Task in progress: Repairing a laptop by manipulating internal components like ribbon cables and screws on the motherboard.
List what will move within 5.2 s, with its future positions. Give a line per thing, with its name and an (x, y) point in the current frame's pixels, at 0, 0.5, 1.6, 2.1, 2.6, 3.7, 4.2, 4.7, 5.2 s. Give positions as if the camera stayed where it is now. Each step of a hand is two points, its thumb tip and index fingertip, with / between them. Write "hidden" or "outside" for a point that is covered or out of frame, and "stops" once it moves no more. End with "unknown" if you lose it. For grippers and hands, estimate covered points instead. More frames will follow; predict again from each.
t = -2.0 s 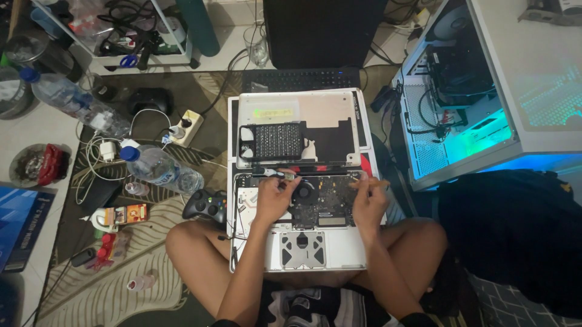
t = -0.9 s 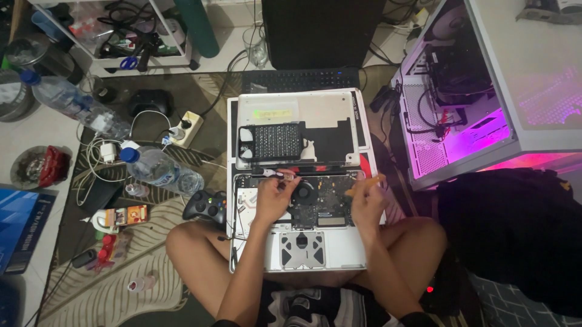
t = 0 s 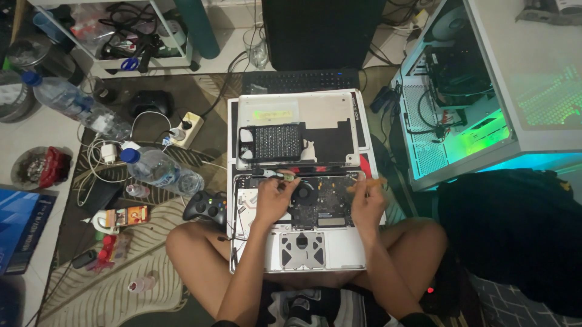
right hand: (362, 177)/(355, 189) (363, 178)/(357, 189) (364, 174)/(354, 179) (360, 176)/(357, 172) (359, 175)/(353, 173) (360, 176)/(351, 186) (356, 178)/(347, 188) stops

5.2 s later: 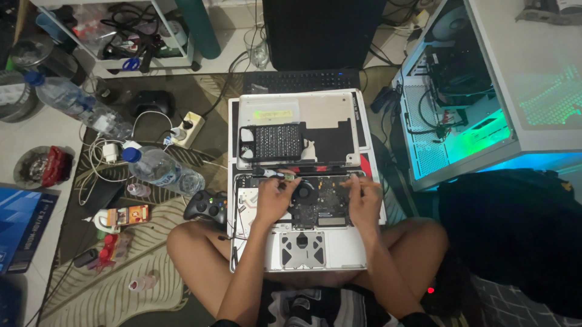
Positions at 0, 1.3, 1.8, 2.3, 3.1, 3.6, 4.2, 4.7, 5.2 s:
small orange-handled brush: (361, 184) (352, 188) stops
left hand: (297, 181)/(295, 181) (289, 186)/(288, 184) stops
right hand: (354, 177)/(345, 188) (346, 181)/(340, 194) (344, 183)/(338, 193) (347, 183)/(339, 196) (344, 184)/(340, 196) (342, 184)/(338, 196) (342, 187)/(338, 200) (340, 186)/(336, 197) (342, 185)/(336, 195)

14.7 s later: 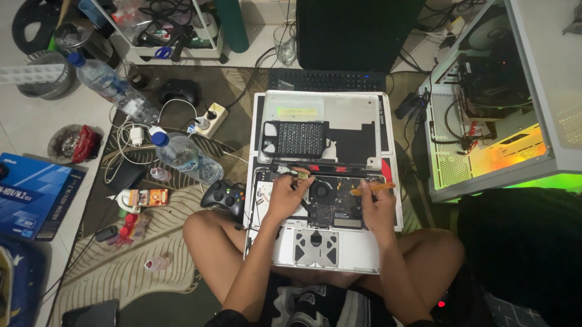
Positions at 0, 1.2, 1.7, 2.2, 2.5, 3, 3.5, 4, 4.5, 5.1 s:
small orange-handled brush: (372, 188) (380, 187) (393, 212) (395, 230) (397, 235) (396, 234) (401, 232) (398, 229) stops
right hand: (363, 184)/(359, 191) (371, 182)/(367, 191) (385, 203)/(378, 211) (384, 220)/(379, 224) (388, 224)/(383, 232) (389, 221)/(380, 233) (392, 221)/(384, 231) (389, 219)/(382, 225) stops

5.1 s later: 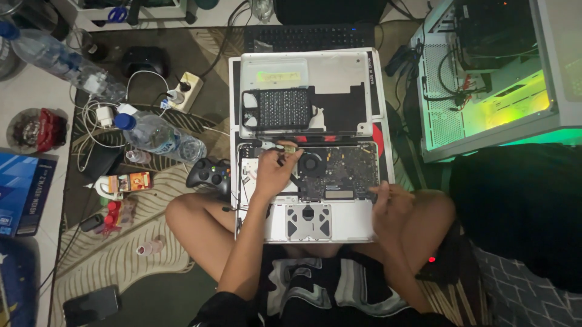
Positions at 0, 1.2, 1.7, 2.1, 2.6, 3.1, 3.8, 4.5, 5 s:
small orange-handled brush: (392, 193) (375, 183) (371, 177) (366, 176) (370, 180) (370, 178) (377, 179) (389, 178) (379, 173)
small white and clear pen-like tool: (279, 147) (295, 153) stops
left hand: (297, 153)/(295, 159) (313, 162)/(312, 157) (314, 160)/(313, 157) (316, 158)/(314, 155) (316, 156)/(313, 156) (315, 156)/(312, 155) (314, 159)/(308, 168) (316, 159)/(314, 157) (311, 160)/(311, 159)
right hand: (382, 182)/(374, 194) (358, 177)/(362, 182) (363, 161)/(357, 179) (357, 169)/(355, 177) (353, 169)/(358, 181) (355, 168)/(359, 176) (369, 166)/(360, 179) (385, 166)/(373, 179) (369, 165)/(366, 179)

